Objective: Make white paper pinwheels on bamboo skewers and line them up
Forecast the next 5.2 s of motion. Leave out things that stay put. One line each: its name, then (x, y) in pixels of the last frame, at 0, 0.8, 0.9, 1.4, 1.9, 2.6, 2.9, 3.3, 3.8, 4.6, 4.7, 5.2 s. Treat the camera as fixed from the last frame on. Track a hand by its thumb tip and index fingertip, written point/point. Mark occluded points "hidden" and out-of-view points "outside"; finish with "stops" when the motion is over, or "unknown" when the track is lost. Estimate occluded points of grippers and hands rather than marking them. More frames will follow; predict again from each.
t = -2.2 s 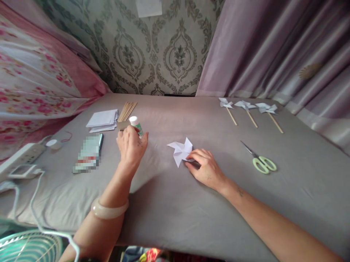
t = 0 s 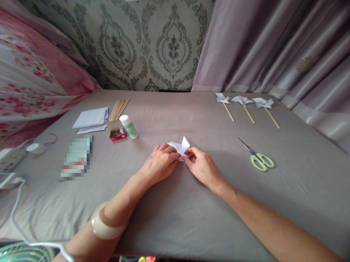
left hand: (177, 161)/(181, 159) (178, 161)/(182, 160) (178, 161)/(182, 160) (178, 161)/(182, 160) (178, 160)/(181, 160) (177, 155)/(178, 156) (166, 142)/(169, 143) (159, 138)/(162, 138) (175, 153)/(177, 154) (177, 156)/(179, 156) stops
right hand: (185, 157)/(184, 155) (184, 157)/(184, 155) (185, 158)/(183, 155) (185, 158)/(184, 155) (187, 156)/(180, 155) (185, 155)/(179, 156) (184, 156)/(179, 158) (190, 151)/(182, 151) (182, 156)/(182, 160) stops

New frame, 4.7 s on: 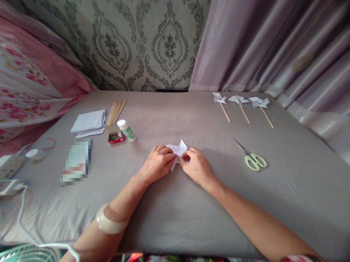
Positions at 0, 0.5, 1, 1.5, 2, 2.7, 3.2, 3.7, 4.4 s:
white paper pinwheel without a stick: (178, 154) (179, 152) (178, 152) (177, 153) (175, 152) (173, 156) (178, 156) (176, 154) (187, 160)
left hand: (175, 159)/(178, 158) (175, 160)/(178, 159) (175, 161)/(176, 160) (174, 162)/(176, 160) (173, 161)/(171, 165) (166, 149)/(168, 149) (160, 145)/(163, 143) (158, 147)/(161, 146) (110, 137)/(112, 133)
right hand: (182, 157)/(182, 161) (182, 158)/(182, 161) (184, 156)/(181, 158) (180, 157)/(182, 158) (177, 158)/(183, 161) (182, 156)/(184, 160) (188, 155)/(185, 155) (185, 164)/(184, 164) (206, 143)/(201, 143)

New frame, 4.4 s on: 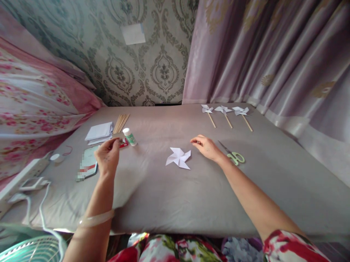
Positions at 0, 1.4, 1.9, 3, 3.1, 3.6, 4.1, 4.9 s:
left hand: (118, 141)/(119, 138) (112, 144)/(117, 141) (116, 145)/(120, 143) (120, 143)/(123, 143) (120, 143)/(123, 144) (120, 140)/(122, 143) (116, 136)/(118, 137) (154, 137)/(156, 139)
right hand: (193, 144)/(190, 144) (192, 147)/(195, 152) (192, 148)/(195, 152) (192, 148)/(194, 152) (192, 148)/(194, 152) (192, 148)/(194, 152) (192, 148)/(194, 152) (184, 145)/(185, 147)

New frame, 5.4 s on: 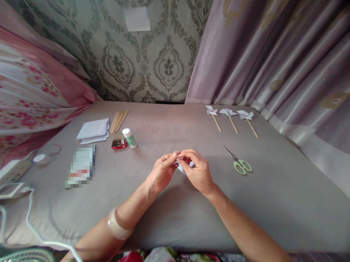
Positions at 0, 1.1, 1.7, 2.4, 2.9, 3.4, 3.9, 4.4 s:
white paper pinwheel without a stick: (184, 166) (185, 164) (185, 158) (182, 151) (183, 152) stops
small metal thumbtack: (177, 155) (192, 151) (195, 149) (185, 156) stops
left hand: (177, 154)/(180, 155) (180, 162)/(177, 162) (184, 155)/(177, 156) (181, 153)/(175, 154) (183, 154)/(181, 153) (184, 155)/(184, 155) stops
right hand: (180, 158)/(178, 159) (193, 151)/(192, 150) (196, 150)/(197, 149) (189, 158)/(187, 159) stops

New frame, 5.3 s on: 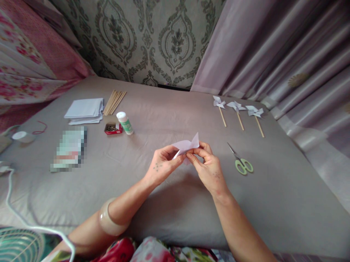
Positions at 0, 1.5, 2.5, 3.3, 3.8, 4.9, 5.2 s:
left hand: (189, 155)/(188, 152) (187, 153)/(187, 151) (185, 155)/(186, 153) (183, 152)/(183, 151) (183, 152)/(182, 153) (188, 157)/(187, 151) (188, 156)/(188, 151)
right hand: (188, 153)/(186, 154) (187, 152)/(194, 142) (187, 156)/(185, 156) stops

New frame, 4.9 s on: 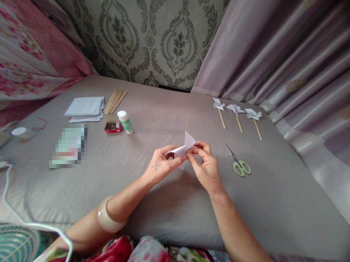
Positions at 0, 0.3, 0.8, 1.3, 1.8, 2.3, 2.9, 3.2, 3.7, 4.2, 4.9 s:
white paper pinwheel without a stick: (184, 148) (183, 149) (183, 150) (183, 151) (183, 153) (182, 154) (180, 157) (180, 158) (180, 158) (180, 158) (182, 154)
left hand: (188, 157)/(186, 151) (188, 156)/(187, 151) (188, 156)/(186, 152) (187, 157)/(185, 153) (186, 156)/(184, 153) (186, 156)/(184, 153) (184, 157)/(182, 156) (184, 157)/(182, 156) (185, 157)/(182, 157) (184, 157)/(182, 157) (184, 153)/(182, 152)
right hand: (188, 153)/(186, 155) (187, 153)/(185, 154) (184, 153)/(191, 143) (185, 154)/(185, 150) (183, 155)/(183, 153) (183, 154)/(181, 153) (182, 155)/(181, 156) (182, 155)/(181, 156) (182, 155)/(180, 156) (182, 155)/(181, 156) (184, 153)/(182, 153)

